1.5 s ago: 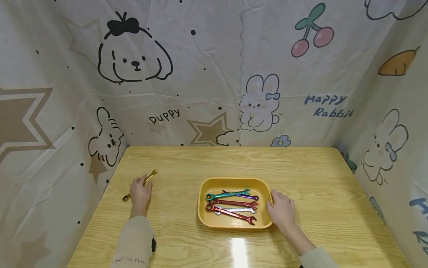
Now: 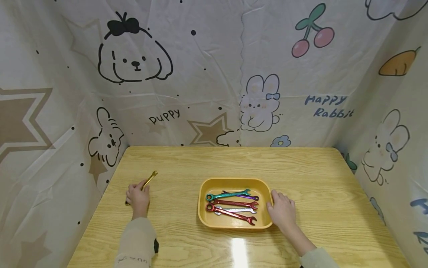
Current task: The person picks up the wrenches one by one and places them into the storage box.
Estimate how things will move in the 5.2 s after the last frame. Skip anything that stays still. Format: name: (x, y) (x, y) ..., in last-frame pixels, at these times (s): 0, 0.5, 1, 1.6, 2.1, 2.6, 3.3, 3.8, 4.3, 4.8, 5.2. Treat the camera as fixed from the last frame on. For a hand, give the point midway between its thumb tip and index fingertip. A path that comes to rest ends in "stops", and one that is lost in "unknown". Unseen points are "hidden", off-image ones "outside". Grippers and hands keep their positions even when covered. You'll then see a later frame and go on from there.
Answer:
gold combination wrench: (142, 188) (143, 189) (143, 190) (144, 190) (144, 191) (145, 191) (152, 188) (159, 185) (170, 184) (180, 183) (189, 185)
left hand: (149, 182) (150, 183) (151, 182) (151, 183) (151, 183) (152, 184) (159, 181) (166, 179) (177, 179) (188, 179) (196, 181)

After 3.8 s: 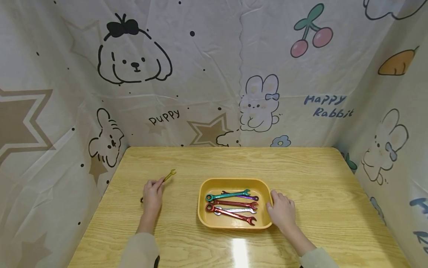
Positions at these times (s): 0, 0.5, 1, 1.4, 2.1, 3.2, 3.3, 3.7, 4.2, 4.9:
gold combination wrench: (158, 185) (169, 184) (180, 184) (189, 186) (202, 190) (221, 199) (223, 200) (226, 203) (228, 208) (228, 211)
left hand: (166, 179) (177, 179) (188, 179) (196, 181) (210, 186) (229, 196) (231, 197) (234, 201) (236, 205) (237, 209)

